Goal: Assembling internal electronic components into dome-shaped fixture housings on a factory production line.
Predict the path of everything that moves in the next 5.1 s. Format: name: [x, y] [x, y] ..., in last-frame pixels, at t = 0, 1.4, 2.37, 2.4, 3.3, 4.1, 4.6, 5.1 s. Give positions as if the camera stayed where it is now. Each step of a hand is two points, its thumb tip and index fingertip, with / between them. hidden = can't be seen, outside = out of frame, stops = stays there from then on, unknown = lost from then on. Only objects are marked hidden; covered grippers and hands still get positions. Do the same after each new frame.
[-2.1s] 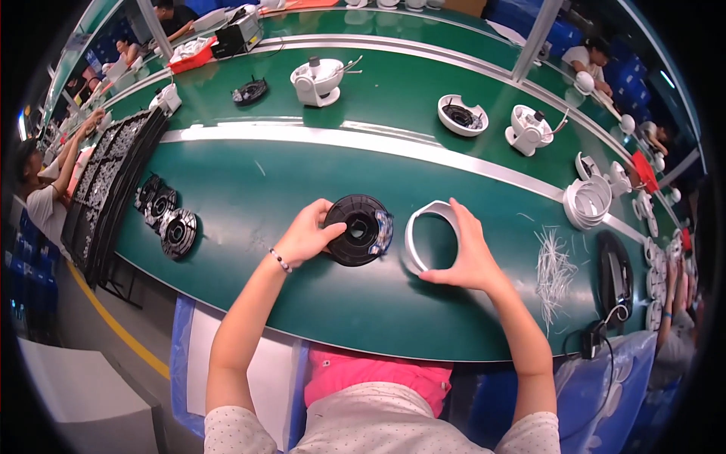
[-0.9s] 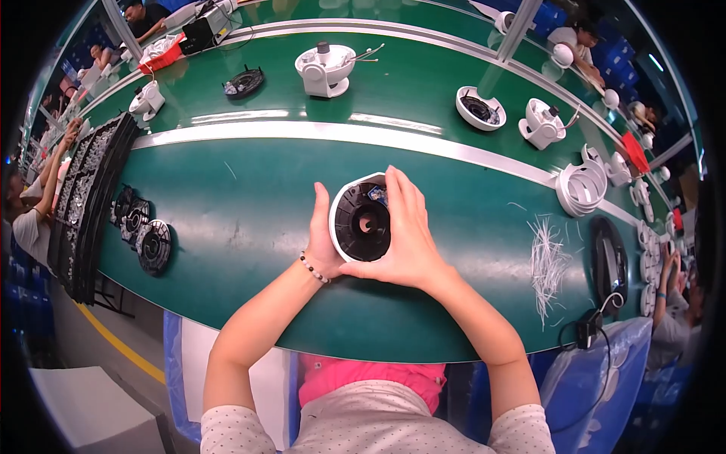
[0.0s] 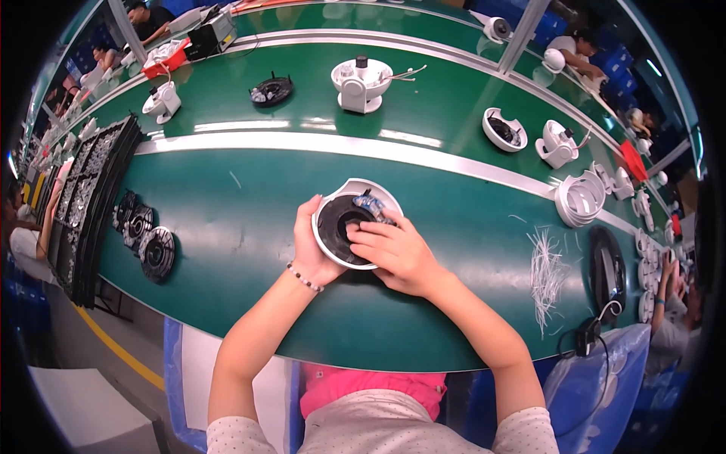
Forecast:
black disc with circuit board: [351, 229] [427, 110] stops
white plastic housing ring: [356, 224] [428, 112] stops
black disc with circuit board: [271, 91] [275, 94] [228, 186] [227, 187] [185, 209] [166, 209] [154, 205] [146, 196]
white plastic housing ring: hidden [576, 188] [289, 210] [283, 206] [189, 209] [169, 208] [156, 204] [150, 194]
left hand: [313, 192]/[362, 192] [270, 89]/[265, 76] [260, 203]/[259, 177] [262, 206]/[260, 179] [209, 187]/[244, 183] [197, 181]/[231, 186] [183, 179]/[212, 180] [171, 179]/[195, 177]
right hand: [373, 263]/[359, 243] [606, 194]/[608, 190] [312, 237]/[361, 171] [307, 228]/[355, 169] [218, 246]/[234, 175] [205, 241]/[217, 174] [190, 237]/[205, 172] [188, 235]/[186, 190]

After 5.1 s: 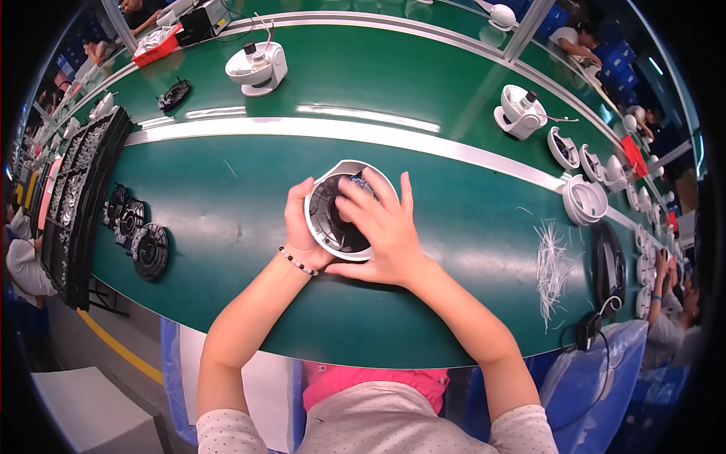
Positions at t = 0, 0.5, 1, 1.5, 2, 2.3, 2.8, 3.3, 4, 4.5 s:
black disc with circuit board: [346, 213] [357, 152] [414, 83] [440, 62] stops
white plastic housing ring: [351, 210] [360, 148] [416, 82] [440, 63] stops
black disc with circuit board: [174, 95] [174, 95] [174, 95] [174, 95] [174, 95] [188, 71] [209, 85] [243, 120] [242, 146] [231, 175]
white plastic housing ring: [586, 197] [586, 197] [586, 197] [547, 192] [532, 199] [420, 250] [413, 288] [369, 207] [335, 170] [299, 182]
left hand: [308, 176]/[356, 178] [287, 162]/[302, 153] [273, 173]/[286, 163] [269, 171]/[278, 161] [251, 131]/[257, 118] [187, 78]/[178, 69] [199, 84]/[187, 78] [238, 131]/[238, 113] [261, 181]/[258, 140] [204, 135]/[260, 138]
right hand: [338, 263]/[347, 198] [375, 183]/[357, 162] [410, 120]/[408, 103] [556, 207]/[557, 206] [530, 214]/[528, 207] [400, 274]/[396, 267] [366, 312]/[390, 214] [293, 221]/[348, 145] [256, 159]/[320, 115] [225, 209]/[266, 112]

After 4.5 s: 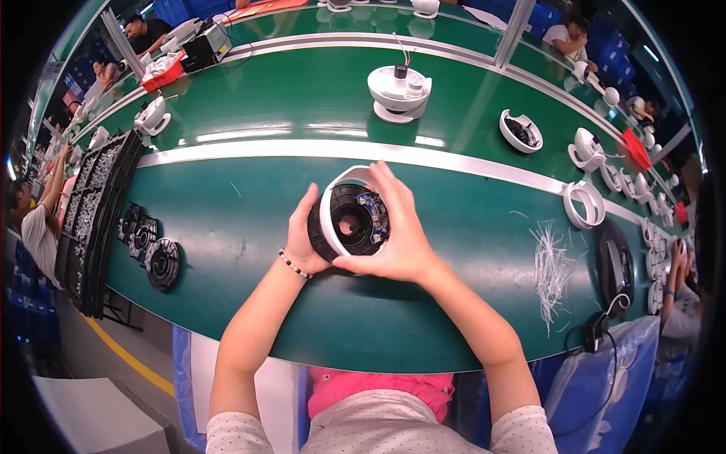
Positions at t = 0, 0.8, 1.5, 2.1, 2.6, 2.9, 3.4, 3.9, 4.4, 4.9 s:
black disc with circuit board: [348, 224] [334, 217] [316, 214] [308, 208] [297, 213] [292, 206] [309, 193] [329, 171] [380, 104] [393, 110]
white plastic housing ring: [355, 213] [334, 215] [317, 211] [309, 207] [299, 211] [299, 201] [307, 168] [328, 148] [383, 104] [394, 111]
left hand: [307, 180]/[365, 184] [288, 185]/[352, 184] [298, 199]/[336, 186] [287, 195]/[330, 181] [274, 197]/[313, 184] [262, 180]/[304, 174] [294, 199]/[300, 191] [281, 195]/[277, 163] [252, 173]/[287, 177] [203, 176]/[233, 207]
right hand: [344, 256]/[384, 164] [322, 261]/[366, 170] [316, 258]/[345, 167] [303, 254]/[340, 163] [295, 257]/[321, 182] [334, 233]/[300, 209] [343, 210]/[336, 173] [360, 184]/[350, 150] [397, 125]/[382, 114] [498, 154]/[494, 128]

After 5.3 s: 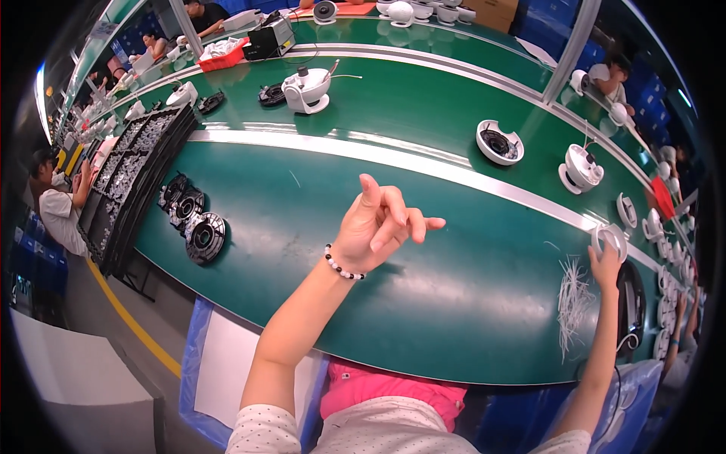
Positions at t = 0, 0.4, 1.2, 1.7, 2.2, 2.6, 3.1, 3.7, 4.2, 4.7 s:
black disc with circuit board: [205, 238] [205, 238] [203, 225] [238, 225] [303, 196] [336, 187] [321, 196] [306, 194] [292, 188] [356, 135]
white plastic housing ring: [611, 242] [605, 243] [480, 233] [404, 265] [376, 212] [332, 181] [308, 189] [295, 187] [284, 185] [355, 137]
left hand: [352, 169]/[395, 224] [338, 206]/[340, 186] [196, 214]/[183, 199] [227, 215]/[205, 207] [292, 174]/[293, 176] [307, 178]/[340, 170] [302, 165]/[334, 167] [279, 159]/[325, 166] [277, 176]/[304, 169] [270, 159]/[304, 167]
right hand: [593, 251]/[606, 239] [595, 260]/[596, 257] [479, 275]/[484, 271] [401, 311]/[406, 235] [370, 243]/[409, 184] [317, 213]/[376, 160] [302, 226]/[338, 160] [289, 225]/[327, 157] [284, 220]/[305, 160] [370, 164]/[357, 148]

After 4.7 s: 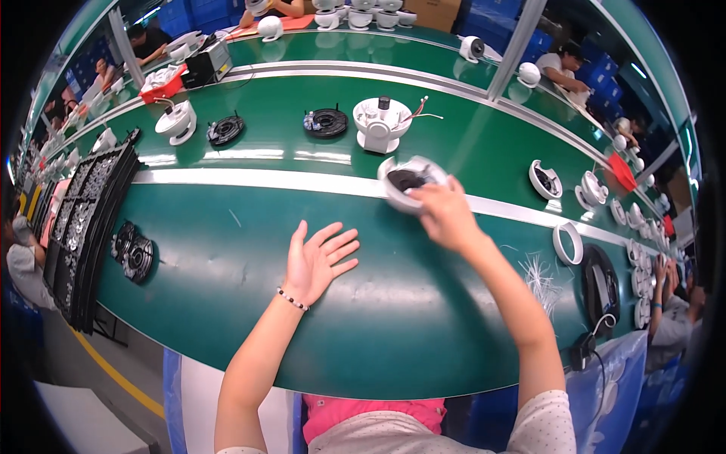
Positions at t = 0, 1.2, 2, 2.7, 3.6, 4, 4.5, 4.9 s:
black disc with circuit board: [408, 182] [462, 154] stops
white plastic housing ring: [413, 185] [462, 155] stops
black disc with circuit board: [326, 123] [266, 135] [242, 205] [225, 234] [211, 230] [206, 229] [266, 125] [307, 119]
white plastic housing ring: [568, 243] [553, 244] [392, 260] [290, 239] [259, 241] [243, 236] [270, 124] [307, 120]
left hand: [303, 220]/[342, 225] [253, 144]/[262, 136] [266, 229]/[259, 197] [220, 200]/[270, 204] [201, 200]/[250, 203] [210, 213]/[233, 203] [258, 120]/[270, 119] [256, 115]/[256, 112]
right hand: [427, 216]/[415, 199] [545, 243]/[550, 248] [350, 292]/[374, 217] [243, 274]/[276, 186] [228, 269]/[241, 190] [220, 263]/[232, 192] [309, 271]/[326, 234] [512, 453]/[531, 452]

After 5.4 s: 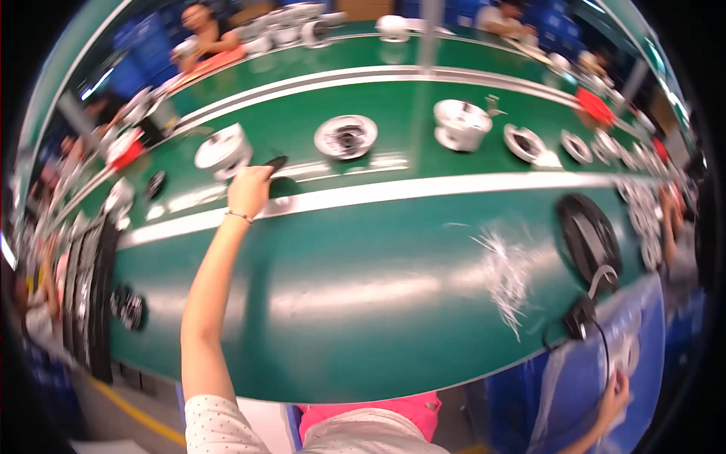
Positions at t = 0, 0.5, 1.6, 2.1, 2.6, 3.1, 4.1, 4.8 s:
black disc with circuit board: [270, 168] [165, 275] hidden hidden hidden hidden hidden [172, 286]
stack of white housing rings: hidden hidden [572, 365] [529, 348] [566, 352] [575, 357] [643, 204] [519, 179]
stack of white housing rings: hidden hidden [566, 403] [561, 406] [569, 401] [577, 406] [670, 336] [563, 262]
left hand: [265, 180]/[268, 172] [176, 280]/[165, 271] [571, 381]/[574, 371] [507, 343]/[507, 338] [544, 391]/[535, 375] [551, 390]/[538, 389] [640, 170]/[644, 179] [495, 154]/[510, 165]
right hand: [615, 376]/[619, 371] [618, 372]/[619, 369] [557, 417]/[555, 399] [545, 415]/[539, 410] [552, 402]/[543, 406] [556, 412]/[547, 412] unknown

